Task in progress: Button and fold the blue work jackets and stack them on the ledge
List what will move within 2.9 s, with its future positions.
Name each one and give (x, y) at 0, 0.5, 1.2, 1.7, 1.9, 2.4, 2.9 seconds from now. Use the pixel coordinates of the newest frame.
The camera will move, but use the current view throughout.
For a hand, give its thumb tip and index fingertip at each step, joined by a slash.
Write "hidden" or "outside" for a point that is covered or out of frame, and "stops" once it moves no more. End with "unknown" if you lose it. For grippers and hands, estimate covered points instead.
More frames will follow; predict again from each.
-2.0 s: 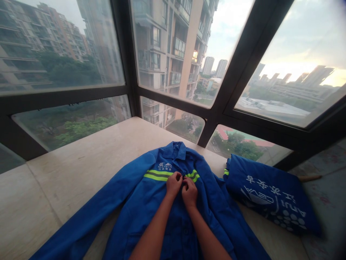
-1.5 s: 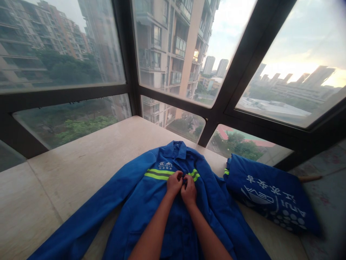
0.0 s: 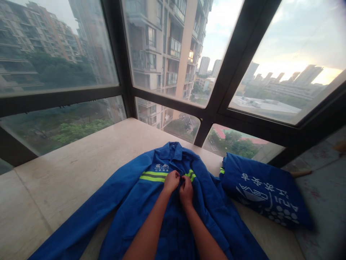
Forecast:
right hand: (184, 185)/(181, 177) (184, 184)/(181, 177) (184, 184)/(181, 177) (184, 185)/(182, 174) (184, 185)/(182, 175) (184, 184)/(182, 175) (180, 177)/(177, 174)

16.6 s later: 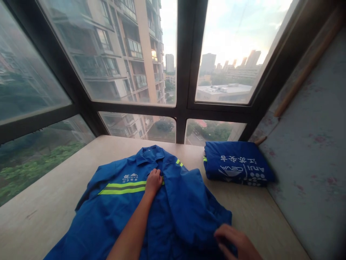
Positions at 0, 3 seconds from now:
blue work jacket with neon stripes: (152, 215) (159, 253)
left hand: (159, 176)/(161, 175) outside
right hand: (222, 239)/(214, 227) (214, 193)/(210, 180)

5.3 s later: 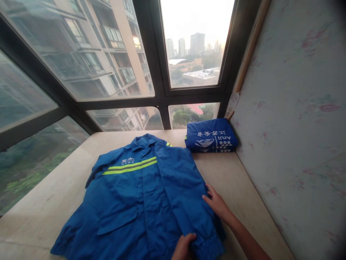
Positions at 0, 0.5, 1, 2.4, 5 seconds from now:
left hand: (197, 235)/(197, 234) (175, 212)/(175, 216) (171, 186)/(169, 180) outside (91, 184)/(95, 184)
right hand: (203, 197)/(205, 186) (201, 234)/(193, 224) unknown

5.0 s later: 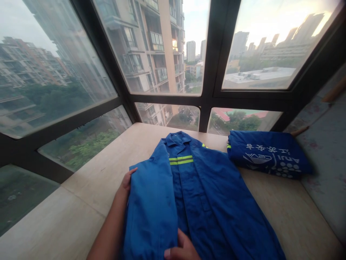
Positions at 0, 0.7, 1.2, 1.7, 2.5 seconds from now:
blue work jacket with neon stripes: (183, 194) (182, 192) (181, 188) stops
left hand: (136, 166)/(138, 166) (134, 175)/(133, 171) (156, 152)/(154, 152) (156, 148)/(155, 147) (136, 165)/(133, 166)

